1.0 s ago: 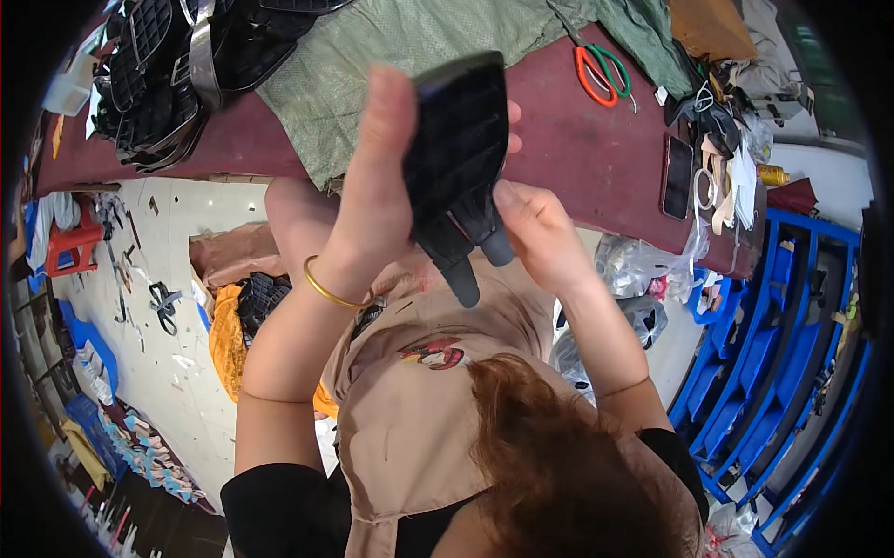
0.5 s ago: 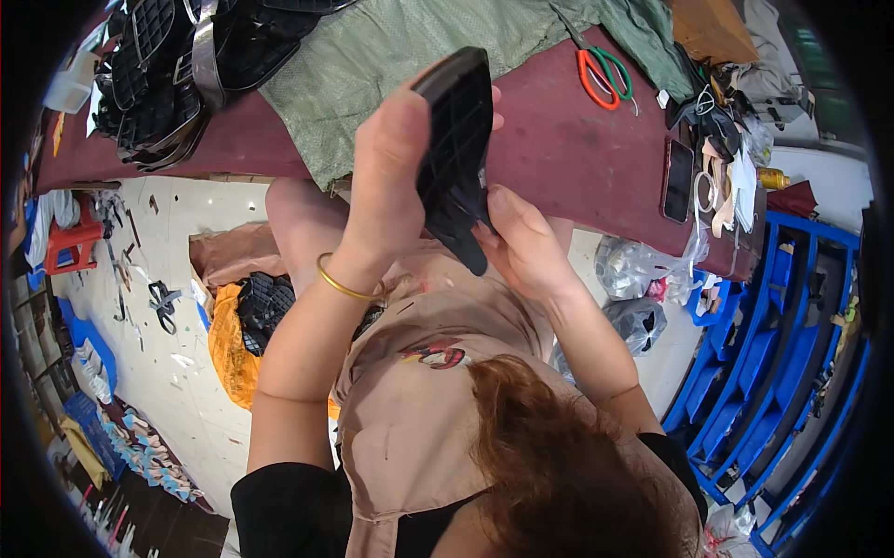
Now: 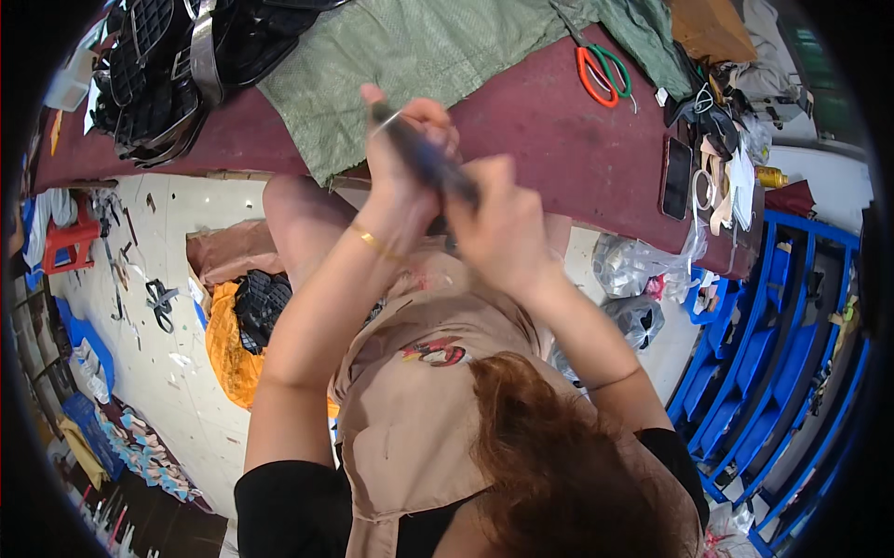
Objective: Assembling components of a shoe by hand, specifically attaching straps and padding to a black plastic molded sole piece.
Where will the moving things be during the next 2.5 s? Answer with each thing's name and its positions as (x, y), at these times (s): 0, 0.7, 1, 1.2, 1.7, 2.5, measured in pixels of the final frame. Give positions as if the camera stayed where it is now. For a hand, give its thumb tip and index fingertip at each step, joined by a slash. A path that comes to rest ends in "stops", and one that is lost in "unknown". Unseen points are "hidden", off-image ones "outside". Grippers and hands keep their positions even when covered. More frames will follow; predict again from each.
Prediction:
black molded shoe sole with straps: (430, 165) (537, 115) (539, 110) (497, 131) (503, 154) (504, 178)
left hand: (362, 93)/(430, 120) (488, 165)/(487, 189) (512, 219)/(504, 213) (451, 102)/(473, 87) (489, 117)/(498, 106) (509, 130)/(512, 138)
right hand: (449, 188)/(470, 173) (544, 128)/(544, 115) (555, 116)/(538, 100) (536, 129)/(503, 131) (543, 123)/(530, 119) (522, 134)/(526, 143)

